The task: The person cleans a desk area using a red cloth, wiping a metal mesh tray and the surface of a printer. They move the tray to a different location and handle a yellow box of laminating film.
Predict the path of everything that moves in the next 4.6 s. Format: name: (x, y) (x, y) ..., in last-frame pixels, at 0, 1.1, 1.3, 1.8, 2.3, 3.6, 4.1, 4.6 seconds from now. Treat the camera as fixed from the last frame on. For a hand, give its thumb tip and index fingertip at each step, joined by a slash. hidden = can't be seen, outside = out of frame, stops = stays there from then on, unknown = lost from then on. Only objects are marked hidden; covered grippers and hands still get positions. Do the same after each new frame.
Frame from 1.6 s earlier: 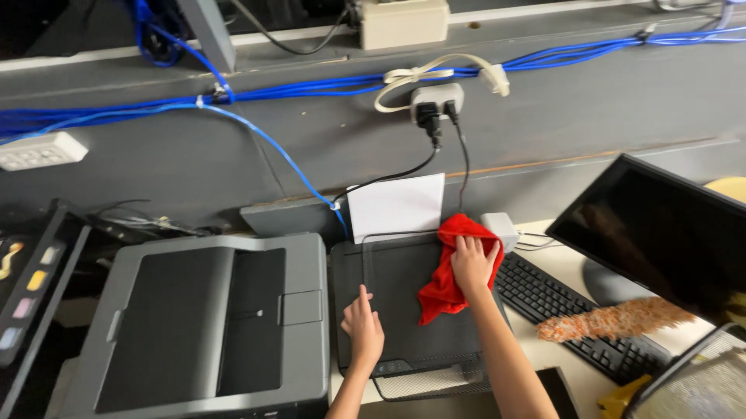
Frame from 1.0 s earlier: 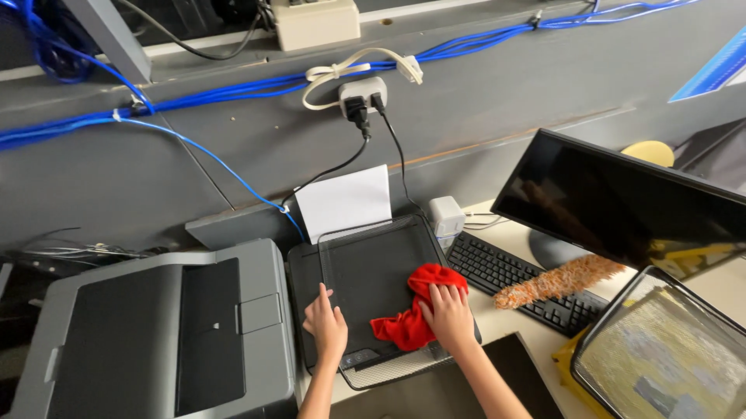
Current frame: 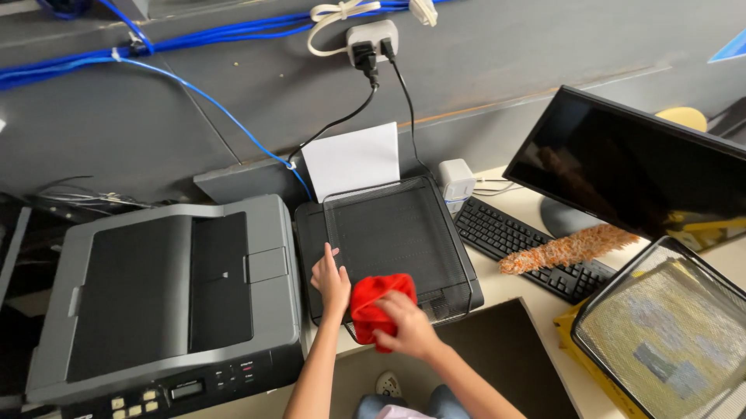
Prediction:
red cloth: (379, 305) (351, 230) (370, 226) (402, 241) (463, 316) outside outside outside
black mesh tray: (394, 256) (389, 247) (387, 249) (385, 247) (392, 265) outside outside outside
left hand: (343, 269)/(326, 243) (335, 266)/(320, 242) (333, 266)/(319, 241) (334, 261)/(324, 238) (388, 277)/(382, 257) outside outside outside
right hand: (379, 331)/(381, 299) (339, 212)/(333, 196) (368, 205)/(360, 195) (405, 238)/(402, 231) (482, 300)/(478, 285) outside/(459, 398) outside outside

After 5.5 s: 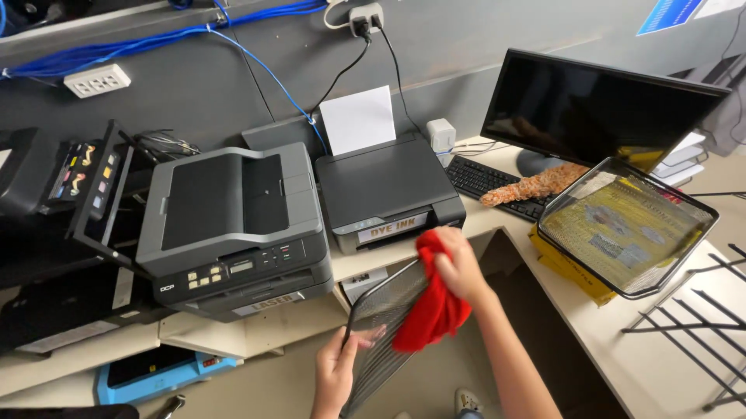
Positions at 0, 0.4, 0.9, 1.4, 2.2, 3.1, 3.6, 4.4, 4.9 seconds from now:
red cloth: (435, 297) (455, 287) (454, 325) (461, 297) (405, 257) (451, 201) (423, 212) (438, 206) (438, 206)
black mesh tray: (387, 332) (388, 327) (376, 302) (356, 260) (404, 308) (403, 210) (348, 162) (403, 158) (579, 235)
left hand: (356, 336)/(367, 342) (332, 329)/(349, 342) (304, 291)/(320, 302) (277, 285)/(298, 282) (337, 297)/(353, 293) (360, 227)/(374, 233) (306, 190)/(321, 192) (432, 184)/(425, 170) (528, 237)/(534, 227)
right hand: (439, 256)/(428, 241) (468, 234)/(457, 228) (462, 267)/(448, 269) (466, 278)/(464, 265) (373, 218)/(380, 200) (438, 162)/(441, 147) (416, 188)/(428, 193) (433, 250)/(438, 212) (587, 304)/(599, 290)

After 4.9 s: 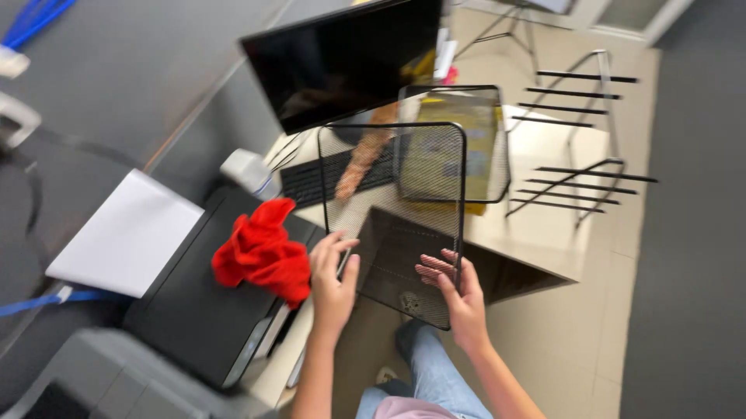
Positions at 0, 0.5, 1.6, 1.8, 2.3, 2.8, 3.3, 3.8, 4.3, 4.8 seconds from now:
red cloth: (263, 254) (263, 254) (263, 254) (263, 254) (263, 254) (263, 254) (263, 254) (263, 236) (263, 237) (253, 249)
black mesh tray: (394, 219) (452, 182) (441, 177) (440, 176) (425, 191) (397, 200) (311, 225) (260, 270) (271, 279) (354, 250)
black mesh tray: (455, 142) (455, 142) (444, 167) (442, 169) (427, 186) (395, 197) (307, 224) (255, 268) (266, 278) (353, 248)
left hand: (356, 257)/(354, 242) (386, 204)/(384, 195) (394, 200)/(386, 193) (392, 195)/(386, 190) (375, 203)/(374, 204) (342, 227)/(338, 224) (272, 284)/(268, 273) (247, 341)/(247, 335) (244, 348)/(245, 340) (302, 287)/(307, 280)
right hand: (441, 276)/(441, 252) (507, 202)/(501, 192) (497, 192)/(508, 167) (493, 195)/(507, 170) (473, 209)/(497, 189) (450, 218)/(457, 205) (372, 223)/(368, 197) (308, 209)/(297, 220) (295, 201)/(281, 214) (417, 250)/(420, 232)

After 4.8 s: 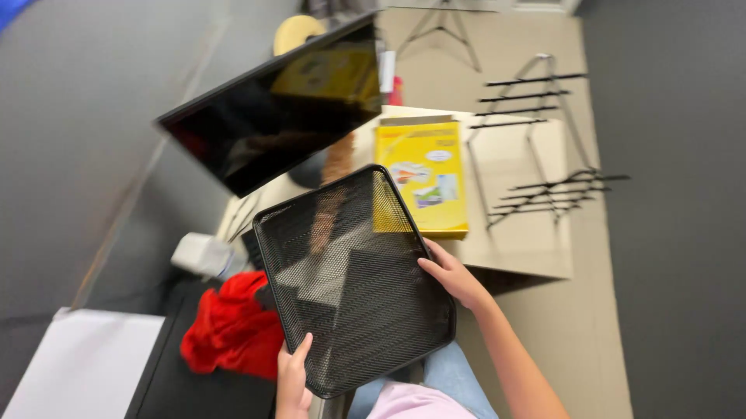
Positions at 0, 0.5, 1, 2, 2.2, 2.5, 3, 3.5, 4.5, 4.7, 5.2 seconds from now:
black mesh tray: (352, 279) (429, 235) (444, 231) (581, 296) (610, 349) outside outside outside outside outside outside
black mesh tray: (352, 279) (429, 235) (444, 231) (581, 296) (610, 349) outside outside outside outside outside outside
black wire tray rack: (542, 145) (542, 145) (565, 155) outside outside outside outside outside hidden hidden hidden
left hand: (307, 335)/(310, 325) (381, 272)/(385, 264) (406, 277)/(410, 270) (528, 254)/(526, 257) (563, 289)/(561, 291) (636, 366)/(631, 372) outside outside outside outside outside
right hand: (420, 262)/(415, 241) (565, 183)/(588, 164) (584, 174)/(579, 182) outside outside outside outside outside outside unknown

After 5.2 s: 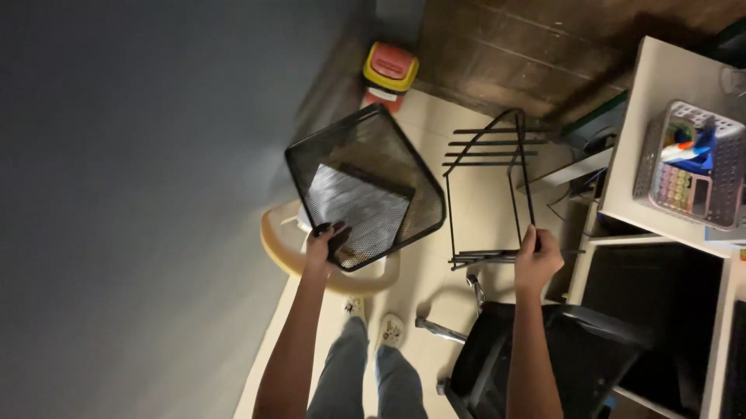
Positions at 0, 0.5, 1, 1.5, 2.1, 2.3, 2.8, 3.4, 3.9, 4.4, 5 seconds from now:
black mesh tray: (365, 186) (367, 180) (362, 184) (379, 171) (392, 178) (392, 177) (406, 236) (406, 236) (406, 236) hidden hidden
black mesh tray: (365, 186) (367, 180) (362, 184) (379, 171) (392, 178) (392, 177) (406, 236) (406, 236) (406, 236) hidden hidden
black wire tray rack: (495, 192) (510, 139) (434, 101) (389, 128) (390, 153) (392, 159) (393, 201) (393, 201) (393, 201) hidden hidden
left hand: (332, 229)/(333, 222) (354, 215)/(350, 209) (350, 217)/(346, 213) (356, 204)/(354, 202) (368, 200)/(372, 205) (369, 204)/(369, 195) (389, 218)/(390, 209) (425, 285)/(430, 275) outside outside outside
right hand: (534, 226)/(533, 232) (530, 176)/(527, 188) (467, 158)/(469, 172) (422, 177)/(426, 184) (411, 199)/(415, 200) (405, 207)/(412, 202) (410, 226)/(425, 203) (442, 283)/(459, 263) outside outside outside

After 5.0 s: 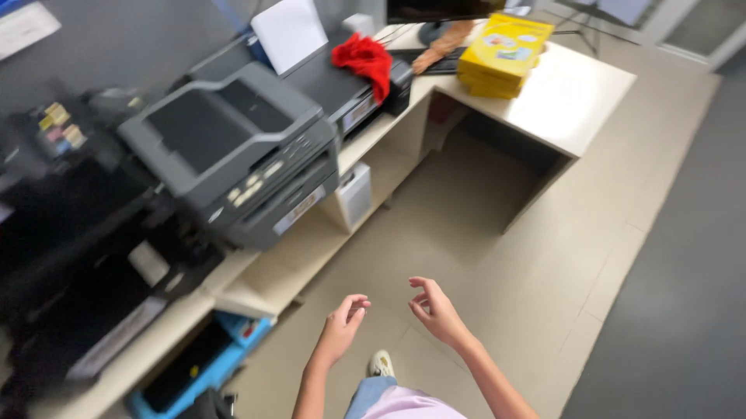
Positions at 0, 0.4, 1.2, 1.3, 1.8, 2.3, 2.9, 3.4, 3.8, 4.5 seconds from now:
yellow laminating film box: (505, 52) (505, 52) (505, 52) (505, 52) (526, 57) (530, 46) (539, 20) (556, 10) (556, 10) hidden
left hand: (362, 308)/(365, 298) (417, 213)/(421, 209) (497, 108)/(498, 109) (501, 100)/(502, 101) (489, 80)/(481, 56) (488, 72)/(488, 50) (500, 68)/(492, 43) (511, 77)/(495, 67) (503, 108)/(483, 102) (488, 299)/(461, 310)
right hand: (413, 302)/(413, 280) (451, 229)/(456, 210) (537, 116)/(539, 105) (541, 108)/(542, 98) (537, 79)/(555, 50) (539, 85)/(550, 53) (533, 65)/(536, 44) (535, 47)/(526, 34) (512, 98)/(497, 88) (470, 287)/(451, 293)

